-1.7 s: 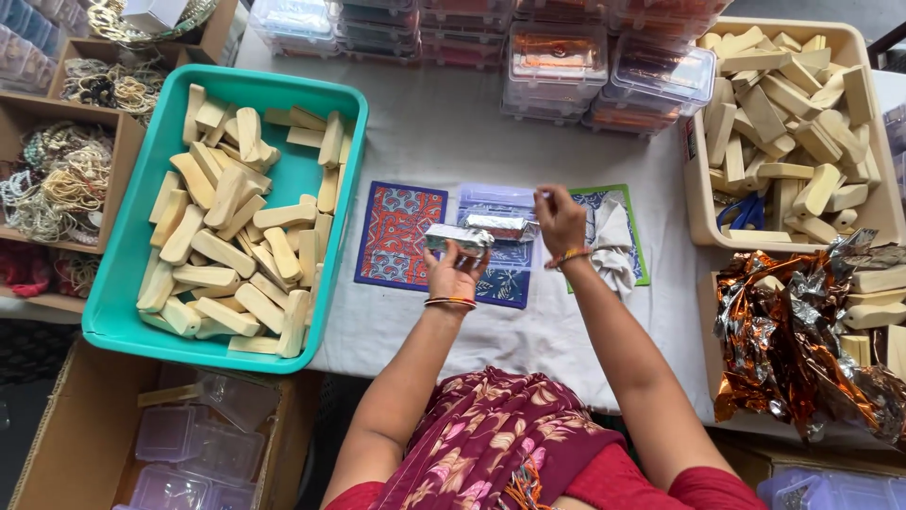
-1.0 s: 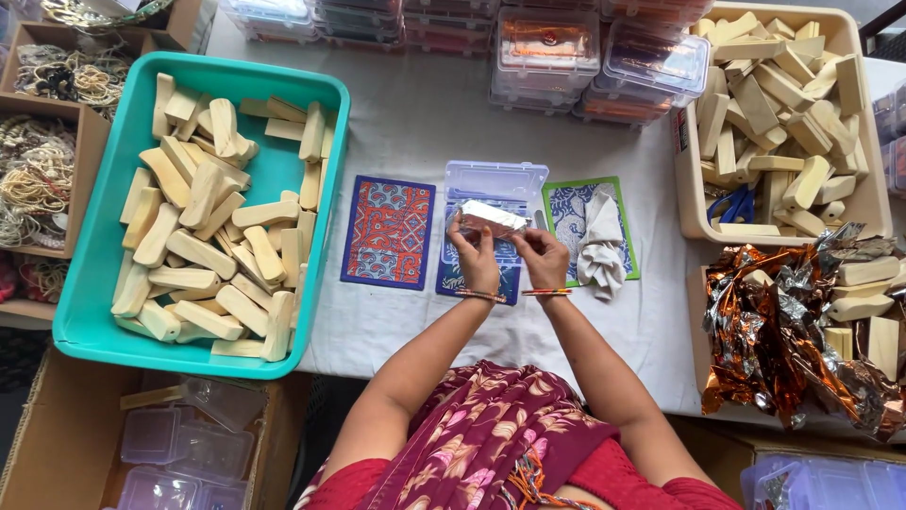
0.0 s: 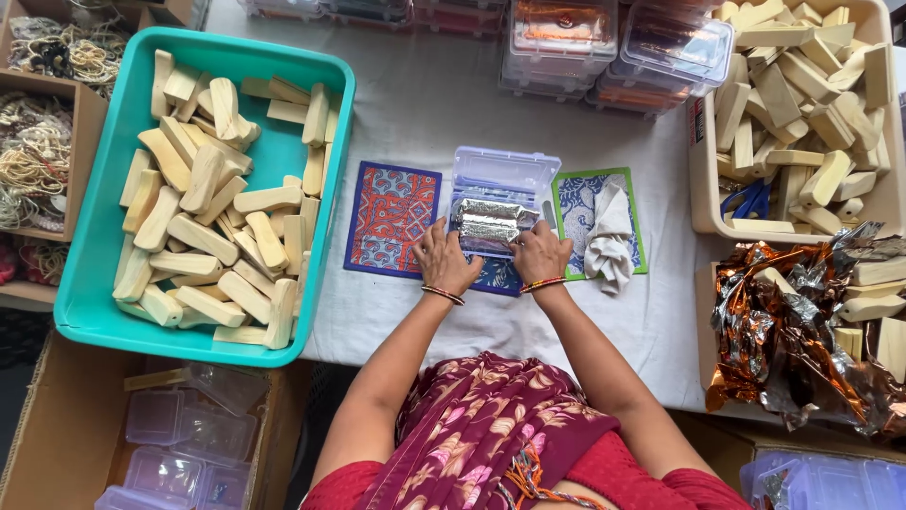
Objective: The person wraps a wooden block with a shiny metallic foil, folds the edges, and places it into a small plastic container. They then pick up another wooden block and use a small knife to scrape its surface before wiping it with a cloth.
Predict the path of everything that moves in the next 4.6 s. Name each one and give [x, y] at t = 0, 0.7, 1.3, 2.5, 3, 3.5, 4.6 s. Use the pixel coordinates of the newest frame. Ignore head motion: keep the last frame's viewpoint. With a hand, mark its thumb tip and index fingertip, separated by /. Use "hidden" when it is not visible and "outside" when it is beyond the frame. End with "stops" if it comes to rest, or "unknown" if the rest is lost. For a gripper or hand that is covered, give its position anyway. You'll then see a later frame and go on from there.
clear plastic container with hinged lid: [497, 207] [495, 206] [495, 228] [497, 232] [471, 193] [326, 3] outside
left hand: [476, 256]/[454, 234] [471, 261]/[453, 235] [459, 264]/[447, 237] [485, 267]/[476, 235] [446, 210]/[423, 183] [289, 27]/[265, 12] outside
right hand: [512, 249]/[520, 247] [501, 206]/[561, 135] [513, 269]/[517, 253] [518, 262]/[535, 237] [503, 226]/[512, 206] [445, 243]/[466, 208] [449, 259]/[464, 227]

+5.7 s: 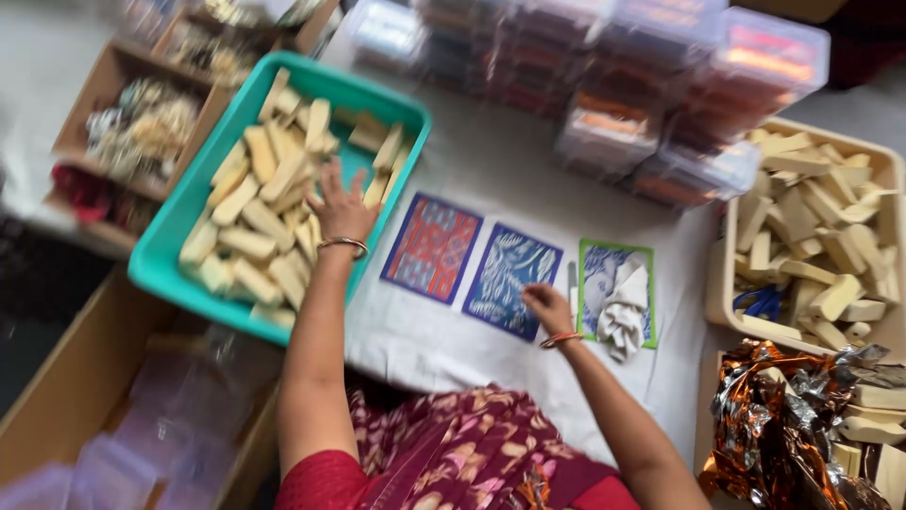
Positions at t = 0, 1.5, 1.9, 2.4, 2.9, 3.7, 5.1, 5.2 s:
pale wooden block: hidden hidden hidden [388, 216] [493, 301] [502, 303] [511, 311] [509, 311]
pale wooden block: hidden hidden hidden [401, 237] [577, 299] stops
small metal knife: [572, 288] [572, 288] [572, 288] [605, 295] [598, 313] [519, 331] [515, 324] [541, 329]
left hand: [381, 206]/[359, 168] [369, 269]/[334, 243] [354, 234]/[340, 220] [400, 228]/[378, 199] [495, 272]/[488, 274] [495, 280]/[501, 281] [490, 284]/[520, 289] [488, 283]/[519, 288]
right hand: [523, 296]/[524, 288] [523, 325]/[526, 323] [519, 323]/[522, 319] [586, 314]/[600, 300] [583, 324]/[594, 316] [526, 334]/[527, 334] [524, 336]/[529, 346] [528, 329]/[533, 340]

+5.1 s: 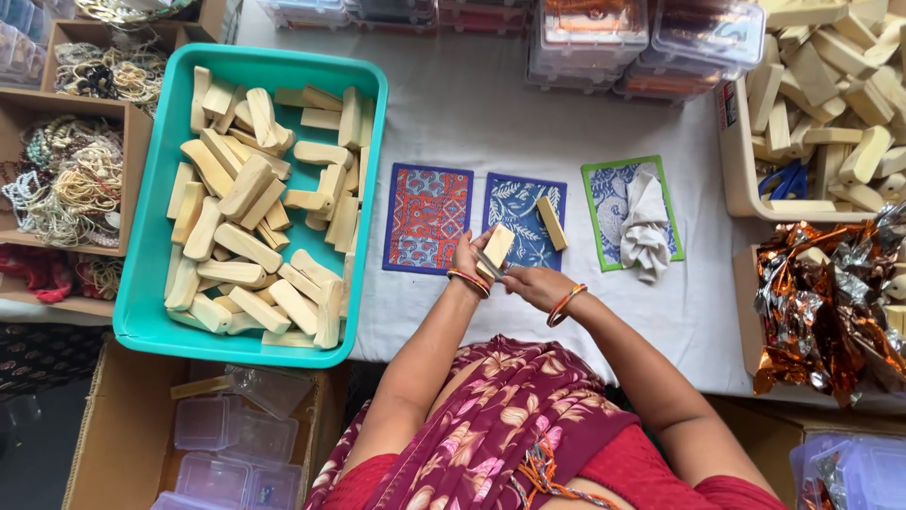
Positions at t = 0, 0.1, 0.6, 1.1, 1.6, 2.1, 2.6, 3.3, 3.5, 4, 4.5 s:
small metal knife: [490, 266] [516, 265] [521, 232] [512, 232] [512, 235] [506, 251] [491, 256] [493, 255] [521, 229] [497, 259] hidden
left hand: [468, 228]/[499, 225] [466, 228]/[498, 225] [458, 216]/[500, 222] [490, 227]/[497, 220] [491, 228]/[498, 221] [480, 222]/[493, 223] [490, 214]/[502, 217] [495, 221]/[503, 213] [491, 219]/[501, 223] [493, 222]/[503, 211] [500, 226]/[499, 213]
right hand: [509, 273]/[518, 281] [512, 265]/[520, 274] [517, 249]/[524, 252] [516, 254]/[520, 256] [513, 261]/[521, 261] [509, 256]/[515, 256] [511, 255]/[519, 254] [516, 255]/[526, 259] [526, 244]/[528, 245] [514, 258]/[524, 259] [529, 247]/[547, 242]

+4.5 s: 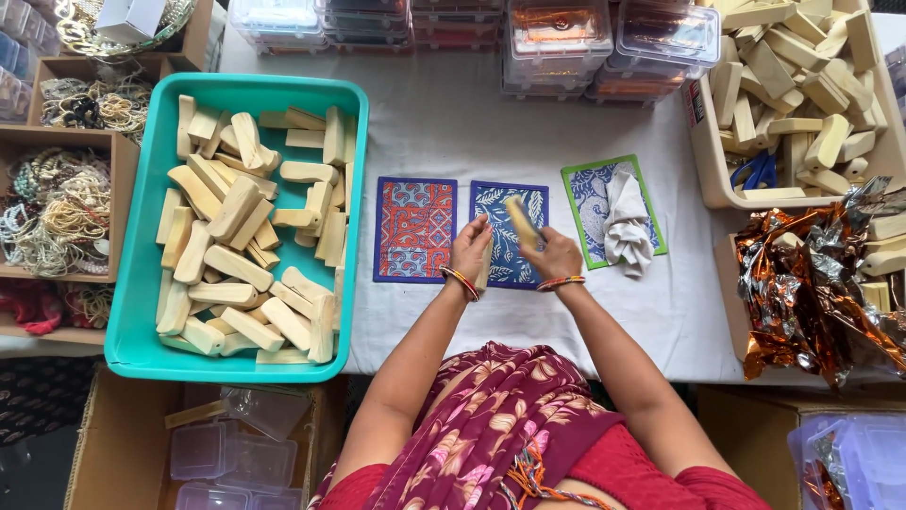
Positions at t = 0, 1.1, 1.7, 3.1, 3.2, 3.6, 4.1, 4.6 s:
pale wooden block: [522, 224] [490, 240] [490, 241] [482, 242] [486, 242] [489, 238] [488, 240] [496, 242]
small metal knife: hidden [496, 250] [505, 241] [502, 228] [488, 256] [490, 245] [490, 249] [491, 255]
right hand: [519, 246]/[536, 240] [504, 250]/[509, 252] stops

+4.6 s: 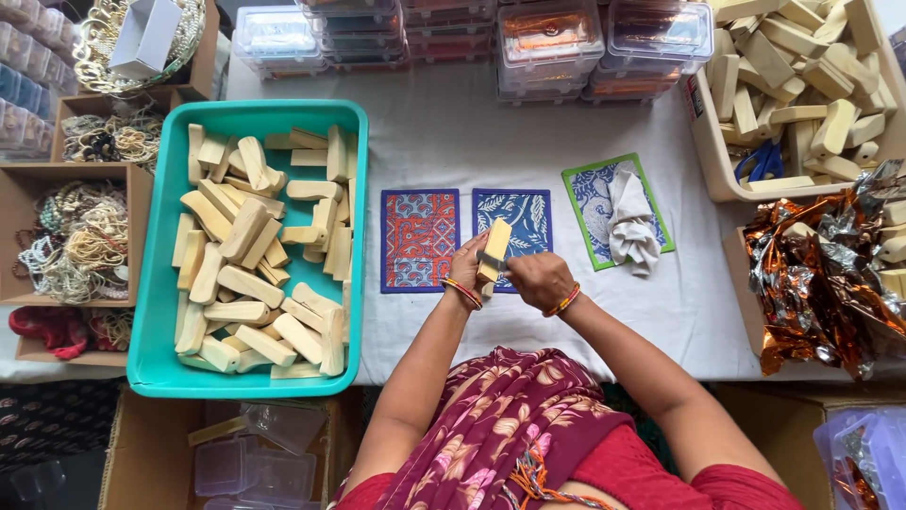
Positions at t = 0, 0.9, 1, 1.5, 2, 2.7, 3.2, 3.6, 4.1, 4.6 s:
pale wooden block: [487, 288] [487, 288] [487, 288] [491, 253] [496, 255] [495, 261] [491, 242] [473, 243] stops
pale wooden block: [494, 248] [494, 252] [496, 250] [511, 275] [511, 275] [511, 275] [511, 275] [513, 265] [509, 258] [507, 256]
small metal knife: [491, 262] [508, 237] [490, 266] [535, 233] [511, 247] [503, 260] [535, 234] [541, 246] [527, 233] [522, 247]
left hand: [485, 235]/[495, 227] [485, 238]/[494, 228] [487, 236]/[498, 227] [499, 255]/[484, 227] [488, 239]/[494, 223] [448, 227]/[499, 228] [508, 240]/[496, 223] [519, 271]/[505, 242] [477, 232]/[514, 240] [496, 243]/[504, 226]
right hand: [507, 261]/[516, 260] [513, 256]/[518, 256] [509, 261]/[516, 259] [545, 244]/[550, 248] [516, 265]/[521, 266] [510, 269]/[521, 271] [541, 252]/[547, 257] [547, 259]/[545, 262] [530, 257]/[533, 263] [527, 264]/[533, 266]

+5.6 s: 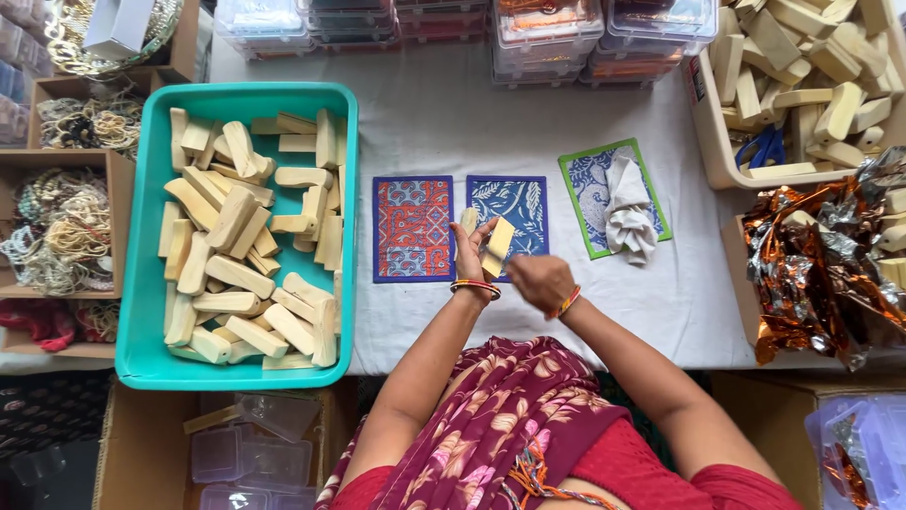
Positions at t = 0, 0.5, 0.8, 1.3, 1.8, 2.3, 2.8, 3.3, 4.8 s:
pale wooden block: [469, 227] [469, 227] [469, 227] [469, 227] [469, 227] [469, 227] [484, 238] [498, 249] [497, 244]
pale wooden block: [497, 246] [495, 251] [498, 246] [503, 245] [500, 240] [514, 243] [535, 247] stops
small metal knife: [495, 259] [493, 265] [504, 255] [501, 260] [499, 259] [514, 258] [549, 243] [516, 244] [507, 254]
left hand: [450, 224]/[498, 220] [452, 226]/[499, 225] [493, 233]/[495, 225] [498, 233]/[505, 221] [492, 230]/[508, 225] [505, 229]/[512, 227] [500, 236]/[497, 214] [483, 231]/[502, 237] [490, 232]/[498, 220]
right hand: [509, 261]/[519, 261] [508, 267]/[518, 267] [521, 256]/[523, 255] [516, 263]/[520, 262] [520, 259]/[522, 260] [531, 258]/[536, 260] [560, 255]/[563, 259] [512, 261]/[518, 259] [513, 259]/[524, 259]

